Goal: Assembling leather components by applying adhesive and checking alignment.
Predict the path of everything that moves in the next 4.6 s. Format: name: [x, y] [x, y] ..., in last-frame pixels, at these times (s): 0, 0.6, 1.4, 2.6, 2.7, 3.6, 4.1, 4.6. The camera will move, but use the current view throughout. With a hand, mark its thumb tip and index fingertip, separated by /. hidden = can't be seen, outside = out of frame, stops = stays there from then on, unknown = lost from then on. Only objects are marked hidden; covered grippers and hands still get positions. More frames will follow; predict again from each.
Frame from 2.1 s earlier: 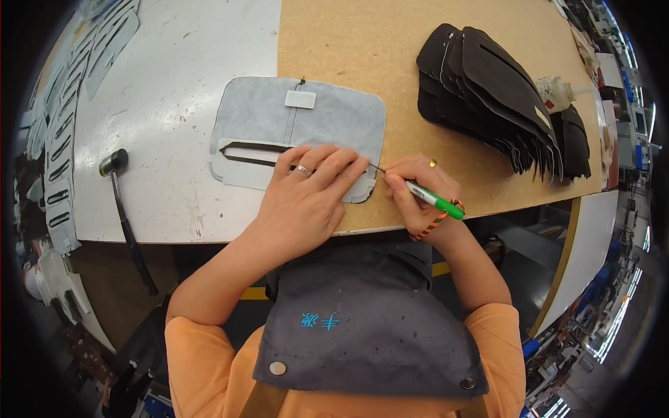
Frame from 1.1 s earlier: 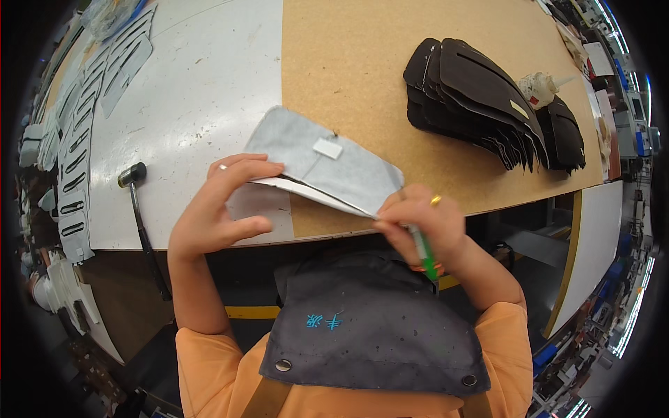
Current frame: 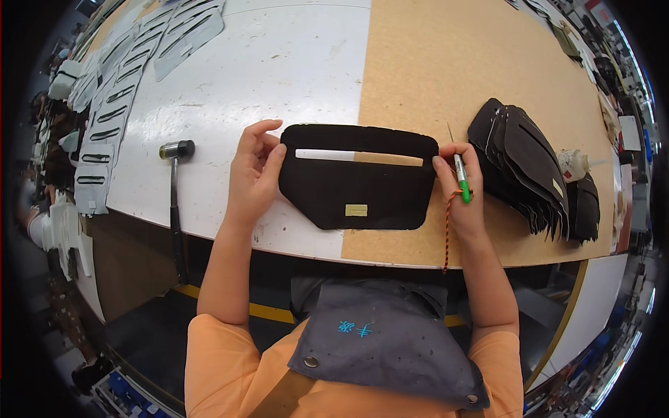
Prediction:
green-handled awl with braided cord: [460, 172] [485, 202] [434, 274] [416, 266] [410, 265] [584, 226] [441, 211] [432, 208]
dark leather panel with grey backing: [358, 179] [347, 146] [339, 203] [336, 200] [338, 200] [534, 161] stops
left hand: [281, 150]/[279, 125] [227, 153]/[225, 133] [373, 257]/[393, 239] [369, 256]/[389, 233] [369, 254]/[387, 228] [266, 165]/[271, 153] [217, 44]/[214, 43] [235, 9]/[220, 6]
right hand: [435, 158]/[439, 154] [448, 174]/[461, 172] [404, 256]/[410, 247] [394, 261]/[402, 236] [395, 263]/[399, 243] [594, 202]/[595, 194] [433, 183]/[425, 167] [419, 192]/[417, 183]

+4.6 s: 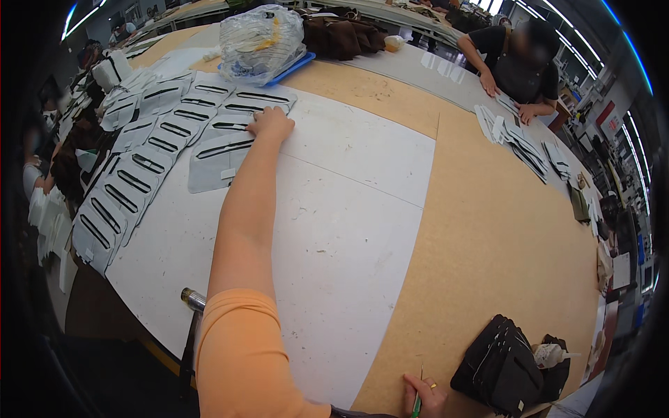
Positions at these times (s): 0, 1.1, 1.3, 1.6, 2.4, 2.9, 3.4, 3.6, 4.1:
green-handled awl with braided cord: [418, 400] [428, 395] [430, 393] [425, 389] [425, 403] outside [454, 403] [452, 399] outside
bunch of grey slotted panels: [238, 136] [354, 302] stops
dark leather panel with grey backing: [94, 237] [94, 237] [88, 238] [93, 249] [215, 348] outside outside stops
grey slotted leather panel: [108, 215] [108, 215] [106, 211] [107, 215] [256, 301] [238, 314] stops
left hand: [289, 126]/[275, 111] [150, 233]/[135, 216] [133, 238]/[124, 221] [128, 225]/[131, 218] [224, 357]/[226, 341] outside outside/[401, 414] stops
right hand: [411, 386]/[412, 379] [420, 375]/[416, 371] [425, 373]/[421, 368] [420, 371]/[417, 366] [417, 387]/[416, 381] [440, 417]/[448, 407] [432, 402]/[425, 403] [428, 401]/[423, 404] outside

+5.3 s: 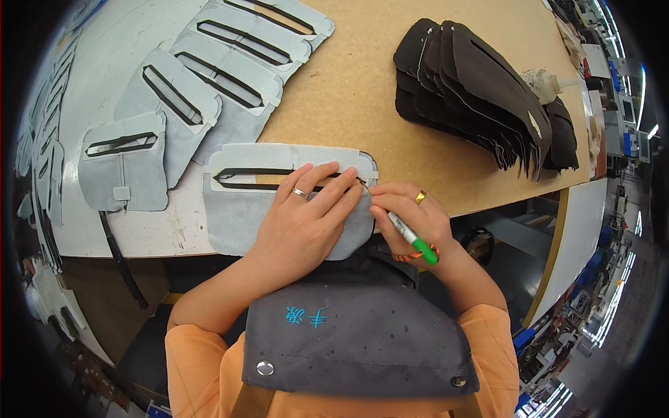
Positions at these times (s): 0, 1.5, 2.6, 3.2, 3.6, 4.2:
green-handled awl with braided cord: [408, 234] [429, 183] [455, 199] [413, 175] [398, 269] [411, 249]
dark leather panel with grey backing: [291, 202] [290, 200] [282, 142] [287, 162] stops
left hand: [339, 214]/[358, 187] [327, 208]/[351, 187] [244, 171]/[250, 173] [327, 224]/[341, 208] stops
right hand: [374, 208]/[378, 201] [387, 179]/[384, 183] [419, 190]/[411, 184] [375, 181]/[368, 187] [362, 239]/[372, 237] [374, 228]/[380, 223]

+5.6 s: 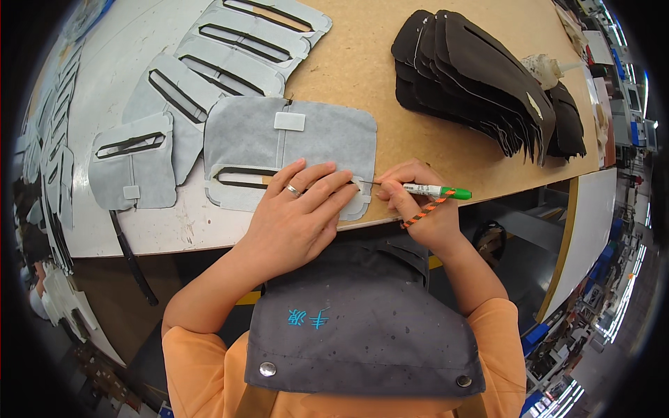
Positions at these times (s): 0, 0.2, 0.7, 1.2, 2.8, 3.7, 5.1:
green-handled awl with braided cord: [429, 190] [435, 190] [392, 248] [403, 145] [444, 212] [419, 178] [388, 234]
dark leather panel with grey backing: [291, 158] [291, 159] [310, 172] [277, 176] [257, 165] [276, 183] [277, 185]
left hand: [330, 214]/[352, 189] [330, 214]/[352, 181] [277, 221]/[275, 181] [195, 171]/[187, 144] [143, 191]/[124, 168] [317, 222]/[332, 206] [318, 227]/[338, 208]
right hand: [389, 184]/[384, 184] [390, 190]/[392, 185] [369, 235]/[369, 225] [365, 124]/[362, 133] [397, 167]/[390, 160] [377, 166]/[372, 186] [362, 218]/[358, 201]

